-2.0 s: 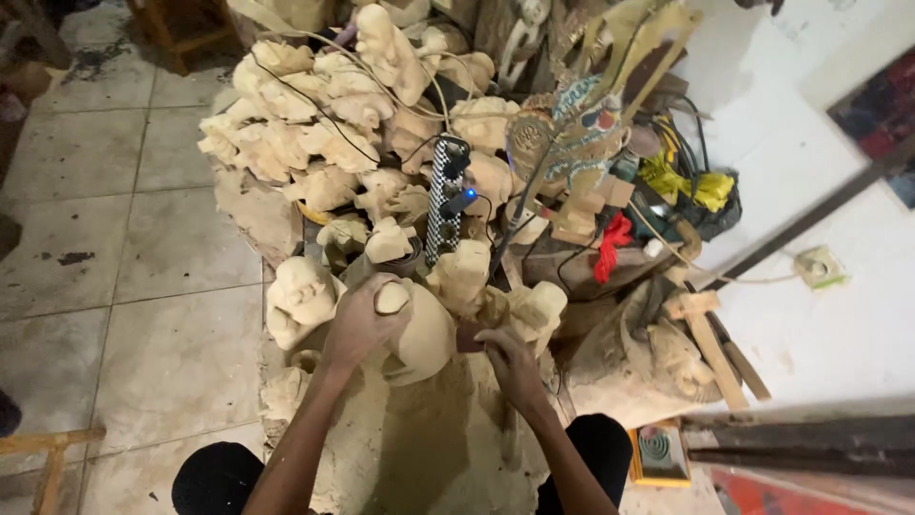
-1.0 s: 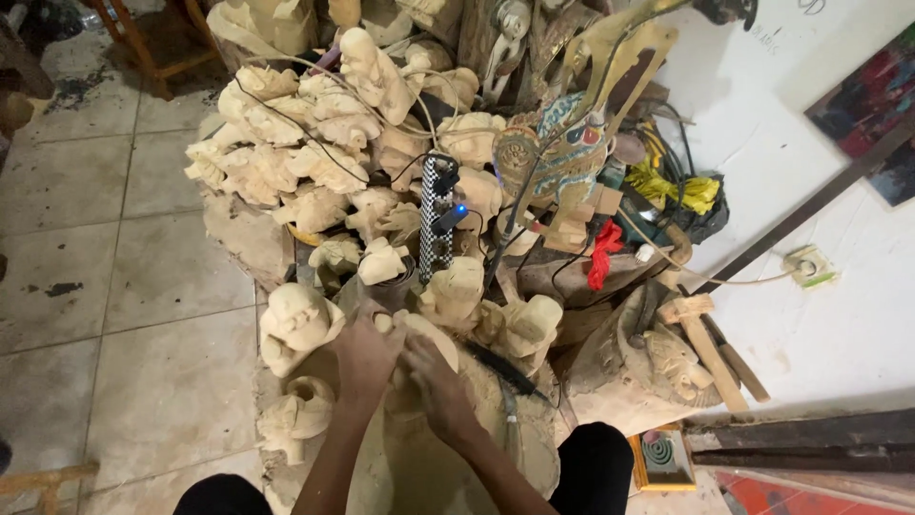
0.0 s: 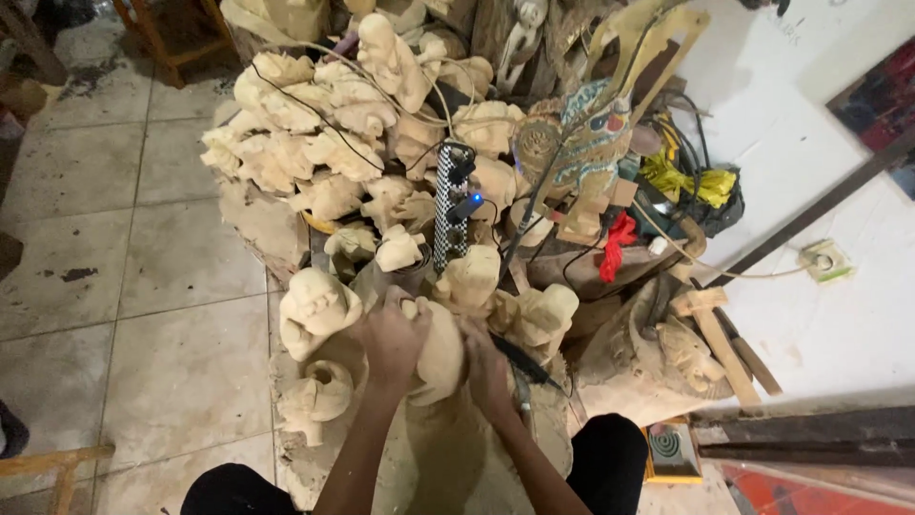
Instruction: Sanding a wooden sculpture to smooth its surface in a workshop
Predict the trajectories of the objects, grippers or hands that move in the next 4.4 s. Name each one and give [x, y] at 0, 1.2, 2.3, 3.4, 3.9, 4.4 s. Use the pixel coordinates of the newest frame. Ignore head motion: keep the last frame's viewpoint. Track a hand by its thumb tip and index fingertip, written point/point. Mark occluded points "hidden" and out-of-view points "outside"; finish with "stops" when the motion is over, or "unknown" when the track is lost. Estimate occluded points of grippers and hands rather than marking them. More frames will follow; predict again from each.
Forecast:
left hand: [422, 308]/[409, 310] [421, 308]/[404, 309] [421, 305]/[396, 294] [425, 305]/[405, 303] stops
right hand: [471, 337]/[460, 318] [468, 346]/[456, 326] [453, 330]/[427, 332] [444, 339]/[425, 351] [457, 343]/[448, 364] [476, 342]/[465, 324]

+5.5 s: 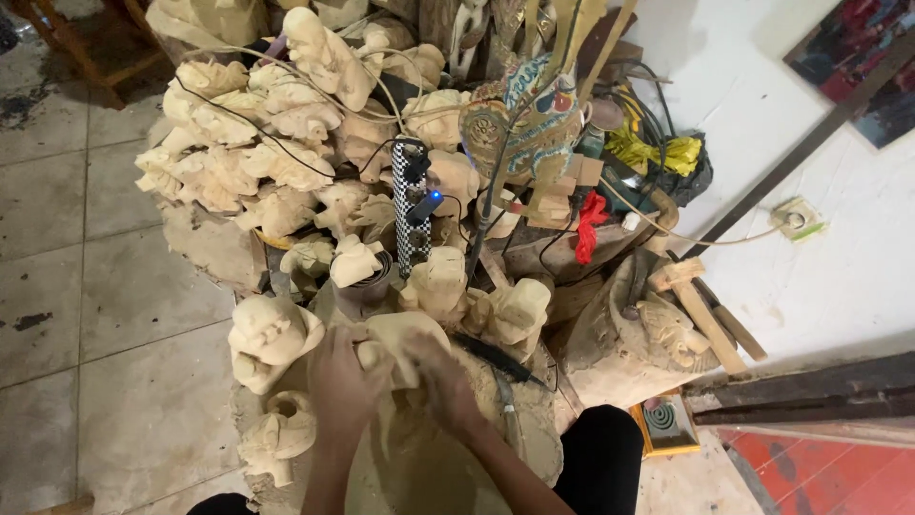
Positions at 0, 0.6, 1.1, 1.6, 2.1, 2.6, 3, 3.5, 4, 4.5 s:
small piece of sandpaper: hidden hidden hidden hidden hidden [389, 355] [397, 339] [406, 321] hidden hidden
right hand: [414, 342]/[390, 338] [441, 343]/[428, 327] [430, 346]/[411, 331] [427, 376]/[415, 352] [402, 366]/[388, 349] [397, 373]/[384, 351] [431, 344]/[414, 352] [414, 326]/[397, 321] [405, 330]/[386, 327] [435, 336]/[417, 364]

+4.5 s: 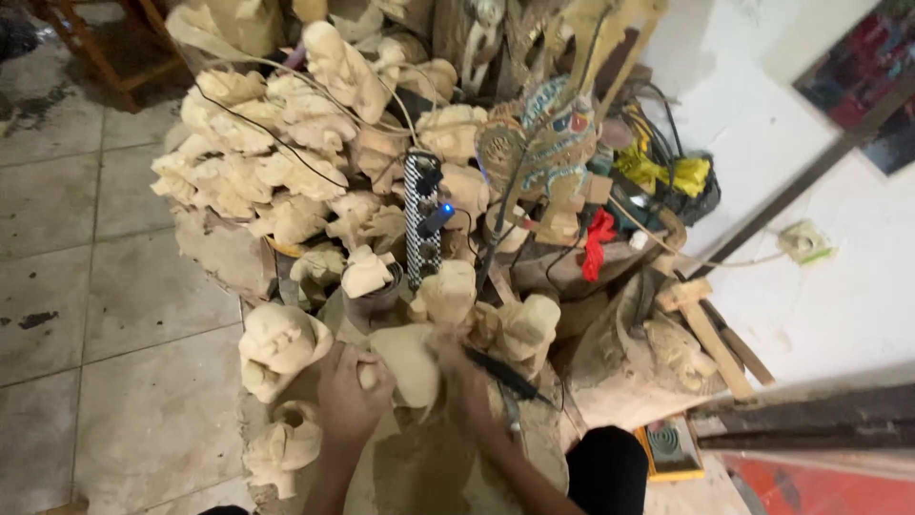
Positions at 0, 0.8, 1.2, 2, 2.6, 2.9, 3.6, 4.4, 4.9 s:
rounded pale wooden sculpture with a knob: [405, 366] [406, 360] [397, 365] [397, 350] [390, 340] [397, 341] [398, 345] [402, 377] [406, 379]
small piece of sandpaper: hidden [423, 374] [427, 360] [413, 353] [403, 347] [401, 356] hidden hidden hidden
left hand: [378, 370]/[370, 367] [389, 373]/[376, 362] [370, 382]/[362, 376] [386, 367]/[373, 352] [373, 351]/[353, 342] [378, 360]/[360, 348] [382, 367]/[361, 360] [407, 418]/[381, 410] [411, 418]/[381, 410]
right hand: [444, 348]/[425, 375] [439, 396]/[431, 368] [437, 362]/[435, 379] [414, 371]/[392, 357] [420, 369]/[399, 352] [416, 381]/[401, 362] [438, 368]/[415, 368] [421, 363]/[415, 348] [403, 350]/[392, 342]

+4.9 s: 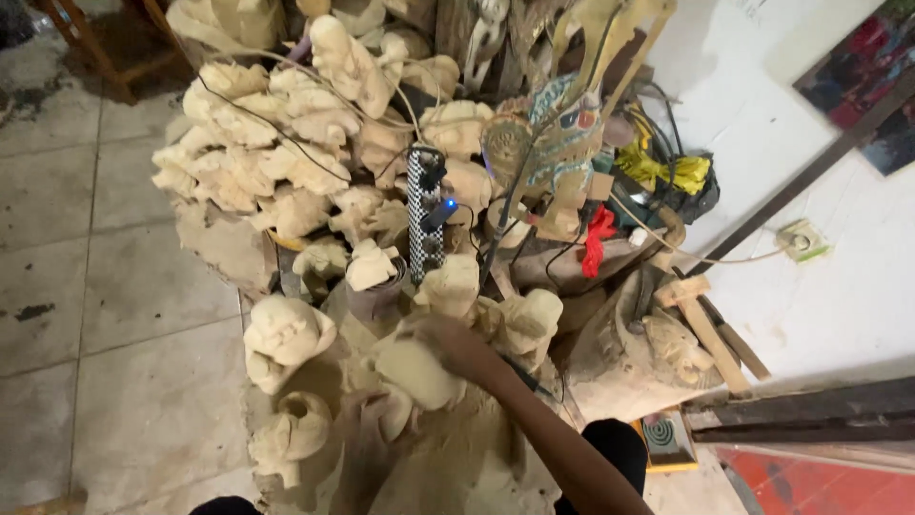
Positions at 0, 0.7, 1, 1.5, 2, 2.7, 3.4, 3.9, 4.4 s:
rounded pale wooden sculpture with a knob: [412, 375] [410, 363] [409, 382] [410, 376] [419, 389] [425, 383] [442, 384] [428, 378] [414, 367]
small piece of sandpaper: hidden hidden [437, 332] [418, 359] [433, 368] [421, 354] [438, 359] [414, 355] [407, 355]
left hand: [416, 413]/[387, 405] [429, 407]/[377, 354] [436, 434]/[377, 361] [433, 408]/[384, 351] [421, 390]/[434, 362] [412, 382]/[418, 353] [432, 379]/[434, 345] [409, 369]/[423, 345] [400, 372]/[405, 343]
right hand: [409, 346]/[398, 338] [420, 404]/[407, 386] [435, 368]/[421, 356] [421, 390]/[417, 373] [420, 439]/[458, 350] [439, 378]/[417, 318] [439, 453]/[475, 368] [459, 401]/[446, 345] [432, 371]/[452, 337]

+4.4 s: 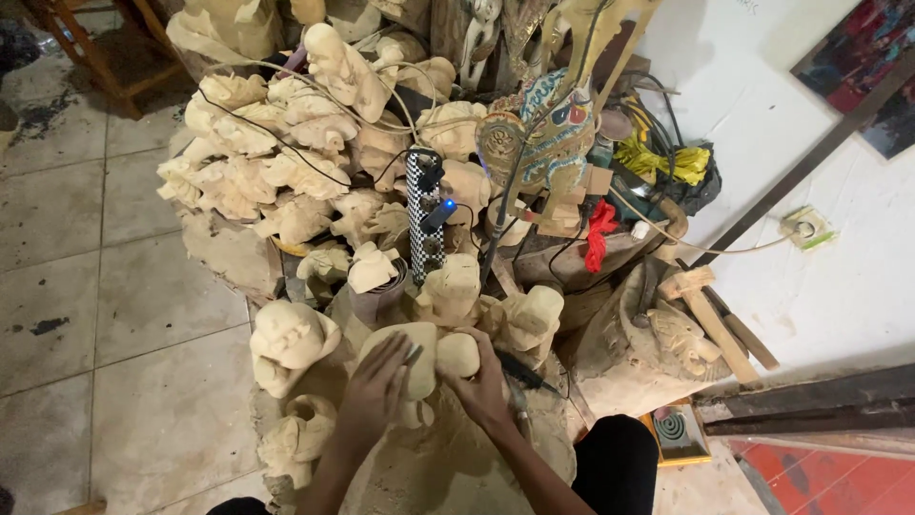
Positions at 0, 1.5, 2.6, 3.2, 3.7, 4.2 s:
small piece of sandpaper: [410, 353] hidden [433, 362] hidden hidden hidden
left hand: [403, 371]/[408, 341] [416, 372]/[422, 347] [418, 387]/[444, 364] [384, 363]/[411, 334] [402, 361]/[415, 335] [390, 368]/[413, 337]
right hand: [435, 368]/[454, 334] [457, 387]/[461, 343] [447, 381]/[458, 347] stops

